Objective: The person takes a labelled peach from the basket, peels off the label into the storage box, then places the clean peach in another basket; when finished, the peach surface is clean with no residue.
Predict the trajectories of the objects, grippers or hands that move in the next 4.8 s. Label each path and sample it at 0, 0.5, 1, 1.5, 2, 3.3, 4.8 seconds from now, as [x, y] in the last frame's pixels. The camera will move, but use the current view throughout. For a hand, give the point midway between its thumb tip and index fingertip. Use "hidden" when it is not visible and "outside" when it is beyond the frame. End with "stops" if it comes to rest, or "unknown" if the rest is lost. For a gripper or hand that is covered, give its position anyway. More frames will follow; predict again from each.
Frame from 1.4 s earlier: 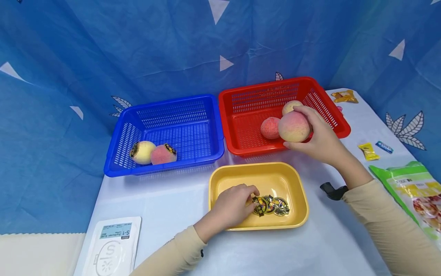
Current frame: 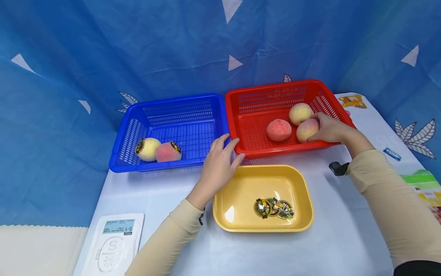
pink peach: [168, 153] [168, 153] [168, 153] [168, 153] [168, 153] [176, 149] [183, 130]
round black and gold label: [176, 147] [176, 147] [176, 147] [176, 147] [176, 147] [175, 142] [179, 127]
right hand: [310, 129] [303, 116] [246, 119] [185, 134] [166, 142] [171, 144] [175, 132]

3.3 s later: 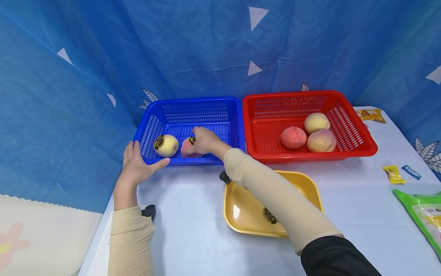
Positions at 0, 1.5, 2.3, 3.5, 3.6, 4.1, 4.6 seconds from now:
pink peach: [192, 147] [202, 130] [233, 141] [244, 144] [245, 144] [272, 139] [294, 139]
round black and gold label: [192, 140] [199, 126] [228, 139] [238, 146] [240, 147] [257, 180] [273, 213]
right hand: [187, 142] [194, 131] [223, 141] [235, 144] [238, 145] [263, 139] [284, 138]

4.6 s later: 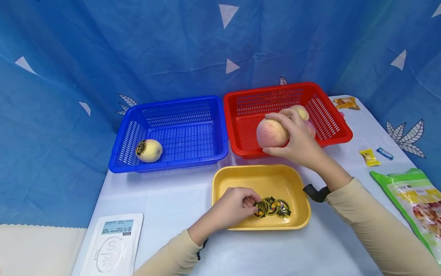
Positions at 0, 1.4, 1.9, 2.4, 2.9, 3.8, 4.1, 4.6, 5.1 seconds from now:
pink peach: [272, 133] [257, 120] [251, 123] [257, 112] stops
left hand: [259, 209] [237, 144] [236, 145] [225, 147] [156, 147] unknown
right hand: [265, 133] [255, 117] [250, 121] [254, 116] [230, 116] [154, 139] [151, 144] [148, 149] [149, 150]

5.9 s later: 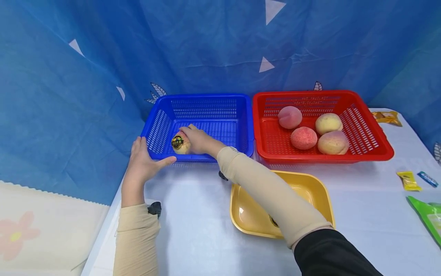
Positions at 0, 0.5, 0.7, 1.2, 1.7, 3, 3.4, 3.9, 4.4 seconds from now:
pale yellow peach with pink blush: [182, 143] [199, 128] [211, 125] [226, 134] [232, 137] [282, 131] [295, 131] [298, 129] [283, 132]
round black and gold label: [177, 142] [195, 127] [207, 124] [222, 135] [228, 140] [280, 198] [282, 216] stops
left hand: [155, 146] [155, 146] [158, 145] [208, 134] [224, 140] [274, 200] [278, 213] [275, 189] [263, 148]
right hand: [179, 141] [195, 127] [207, 125] [223, 133] [229, 137] [281, 130] [294, 130] [297, 129] [281, 131]

